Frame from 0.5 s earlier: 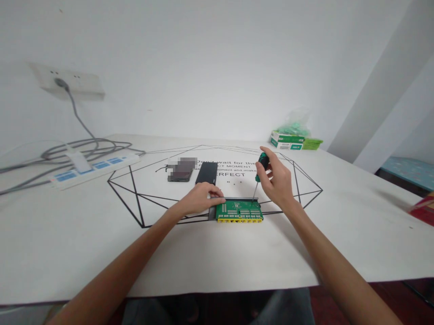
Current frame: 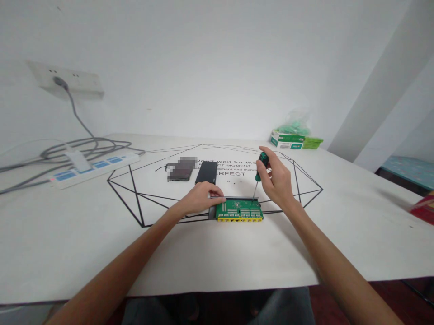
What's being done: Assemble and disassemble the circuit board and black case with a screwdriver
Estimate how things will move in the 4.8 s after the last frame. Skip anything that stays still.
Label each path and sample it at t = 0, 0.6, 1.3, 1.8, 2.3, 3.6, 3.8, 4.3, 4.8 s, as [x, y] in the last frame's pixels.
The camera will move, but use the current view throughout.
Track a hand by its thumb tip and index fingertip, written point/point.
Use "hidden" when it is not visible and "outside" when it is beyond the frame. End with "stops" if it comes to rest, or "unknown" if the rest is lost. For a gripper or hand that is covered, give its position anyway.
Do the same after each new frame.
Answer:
green and black screwdriver: [260, 170] [261, 170] [260, 170] [261, 170] [265, 166] [246, 176] [246, 176] [246, 176] [247, 172]
left hand: [226, 200]/[223, 201] [227, 200]/[224, 201] [223, 200]/[225, 201] [223, 199]/[224, 200] [221, 193]/[223, 190] [217, 191]/[223, 188] [217, 191]/[223, 187] [217, 191]/[223, 188] [217, 189]/[219, 188]
right hand: [259, 164]/[259, 149] [260, 164]/[258, 149] [259, 165]/[257, 150] [259, 165]/[257, 149] [264, 161]/[269, 149] [245, 171]/[255, 167] [246, 170]/[254, 167] [245, 171]/[254, 168] [249, 166]/[259, 164]

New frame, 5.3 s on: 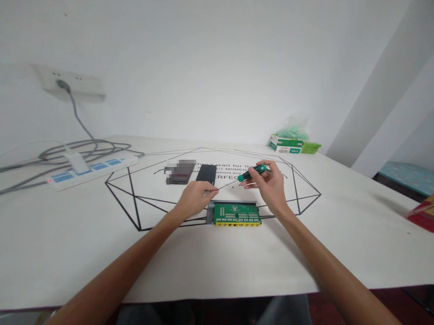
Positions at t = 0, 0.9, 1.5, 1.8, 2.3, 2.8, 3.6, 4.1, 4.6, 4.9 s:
green and black screwdriver: [246, 175] [246, 163] [231, 173] [231, 174] [228, 174] [227, 172] stops
left hand: [217, 191]/[219, 193] [219, 205]/[220, 199] [221, 206]/[222, 204] [221, 206]/[223, 205] [220, 205]/[223, 204] [225, 200]/[226, 201] stops
right hand: [251, 168]/[259, 166] [247, 154]/[251, 145] [229, 166]/[232, 154] [228, 168]/[230, 155] [228, 170]/[228, 153] [227, 171]/[227, 153] [222, 174]/[225, 154] [226, 174]/[226, 150] [223, 175]/[224, 150] [226, 174]/[225, 151]

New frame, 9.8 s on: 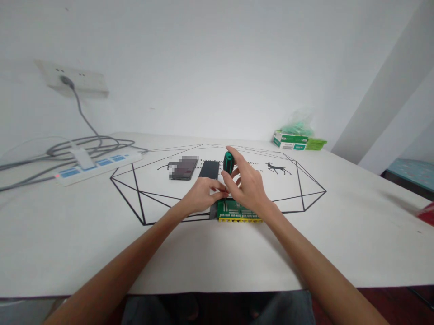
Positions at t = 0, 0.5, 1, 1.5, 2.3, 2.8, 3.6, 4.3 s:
green and black screwdriver: [228, 168] [229, 168] [229, 167] [231, 169] [229, 168] [254, 157] [262, 181] [262, 181]
circuit board in black case base: [237, 210] [237, 210] [237, 210] [237, 210] [237, 210] [238, 211] [223, 181] [255, 152]
left hand: [228, 194]/[229, 199] [228, 195]/[230, 197] [226, 193]/[229, 196] [226, 194]/[229, 198] [225, 193]/[230, 198] [232, 207]/[232, 195] [216, 165]/[225, 179] [222, 155]/[216, 163]
right hand: [227, 174]/[227, 148] [227, 172]/[228, 148] [228, 172]/[229, 146] [224, 174]/[229, 149] [227, 174]/[227, 149] [252, 158]/[259, 137] [263, 166]/[270, 166] [260, 146]/[264, 162]

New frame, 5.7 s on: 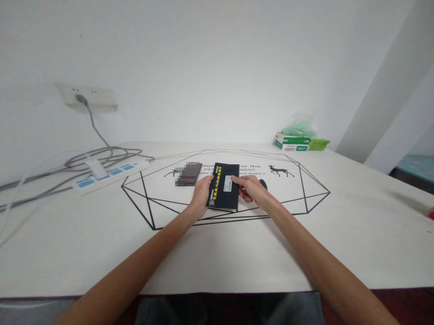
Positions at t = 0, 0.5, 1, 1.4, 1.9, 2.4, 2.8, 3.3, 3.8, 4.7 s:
black case cover: [216, 192] [218, 192] [218, 193] [218, 193] [218, 193] [221, 193] [222, 194] [225, 192] [225, 191] [224, 189]
left hand: [216, 176]/[219, 179] [223, 179]/[222, 182] [221, 178]/[222, 180] [220, 178]/[223, 180] [222, 178]/[223, 182] [227, 181]/[226, 181] [228, 181]/[228, 183] [234, 181]/[233, 182] [233, 179]/[232, 182] [227, 176]/[228, 175]

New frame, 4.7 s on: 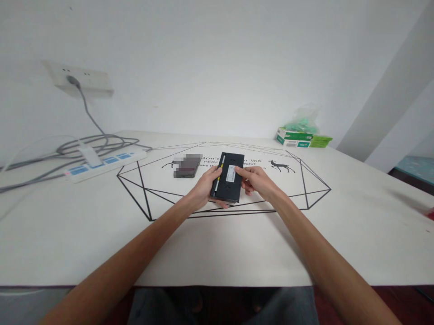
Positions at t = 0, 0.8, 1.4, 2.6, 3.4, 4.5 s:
circuit board in black case base: [228, 177] [231, 172] [230, 170] [228, 174] [239, 186] [220, 176]
black case cover: [225, 181] [229, 175] [228, 173] [227, 176] [239, 187] [221, 178]
left hand: [227, 169]/[229, 168] [230, 175]/[226, 159] [233, 184]/[220, 156] [236, 184]/[225, 160] [250, 190]/[243, 179] [220, 190]/[223, 161]
right hand: [233, 167]/[242, 180] [234, 165]/[238, 186] [231, 169]/[231, 172] [228, 171]/[234, 173] unknown

